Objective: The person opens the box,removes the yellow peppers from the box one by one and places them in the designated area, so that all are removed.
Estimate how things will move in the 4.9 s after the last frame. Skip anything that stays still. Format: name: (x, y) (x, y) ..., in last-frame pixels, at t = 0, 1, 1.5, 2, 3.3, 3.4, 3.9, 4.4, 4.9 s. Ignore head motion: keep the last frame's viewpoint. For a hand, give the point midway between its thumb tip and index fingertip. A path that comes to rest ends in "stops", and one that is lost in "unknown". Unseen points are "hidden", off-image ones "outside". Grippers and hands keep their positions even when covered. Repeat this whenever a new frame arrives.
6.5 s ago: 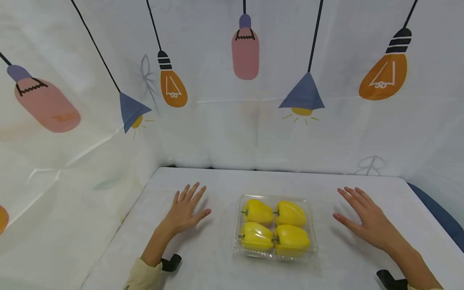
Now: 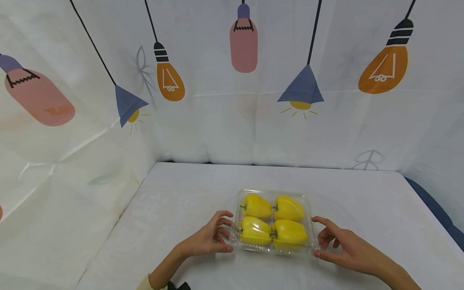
right hand: (316, 238) (315, 238) (315, 238) (315, 238) (316, 237) (316, 238) (319, 247) (321, 259) (320, 262)

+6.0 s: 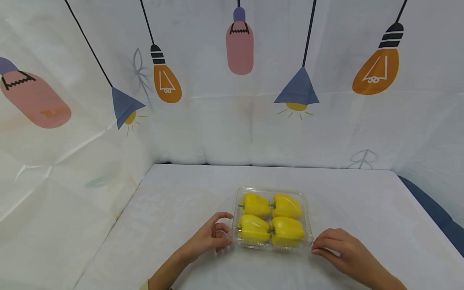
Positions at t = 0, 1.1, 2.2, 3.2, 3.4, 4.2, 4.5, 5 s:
clear plastic hinged box lid: (272, 218) (273, 214) (276, 188) (273, 170) (273, 168) (271, 162) stops
right hand: (315, 257) (320, 249) (331, 202) (320, 173) (320, 170) (305, 182) (303, 183) (302, 186)

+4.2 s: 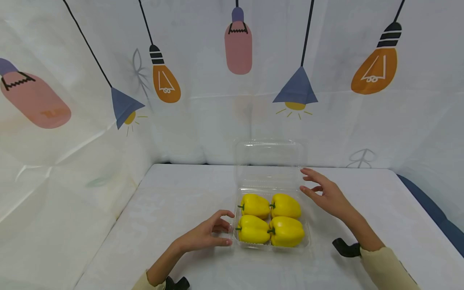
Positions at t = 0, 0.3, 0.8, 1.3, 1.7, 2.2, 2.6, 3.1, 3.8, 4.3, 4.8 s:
clear plastic hinged box lid: (270, 162) (269, 162) (269, 164) (268, 169) (269, 172) (268, 176) stops
right hand: (304, 181) (302, 182) (301, 185) (301, 187) (302, 189) (300, 191) (303, 191) (300, 197) (294, 214) (292, 225) (291, 232)

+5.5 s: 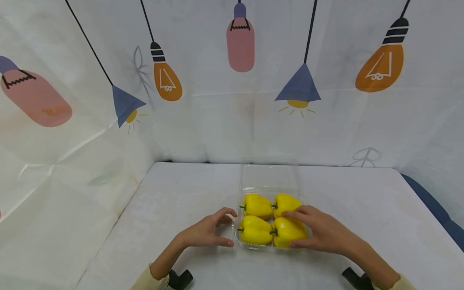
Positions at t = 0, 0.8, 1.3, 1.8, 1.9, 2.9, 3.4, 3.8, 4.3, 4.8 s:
yellow bell pepper: (289, 232) (290, 231) (291, 230) (291, 231) (292, 231) (296, 229) (303, 223) (313, 214) (320, 209) (328, 207)
right hand: (287, 234) (289, 233) (290, 232) (293, 229) (293, 229) (300, 225) (306, 221) (317, 213) (324, 209) (333, 205)

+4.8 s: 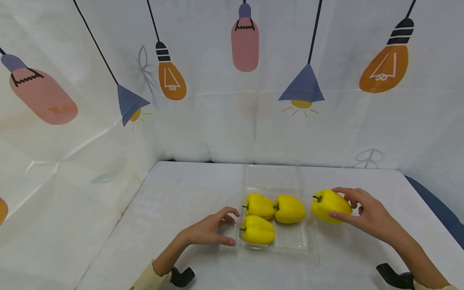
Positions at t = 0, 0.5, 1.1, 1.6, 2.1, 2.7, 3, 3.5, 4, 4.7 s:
right hand: (336, 205) (339, 205) (338, 207) (336, 208) (337, 209) (337, 208) (334, 206) (336, 204) (331, 201) (314, 205)

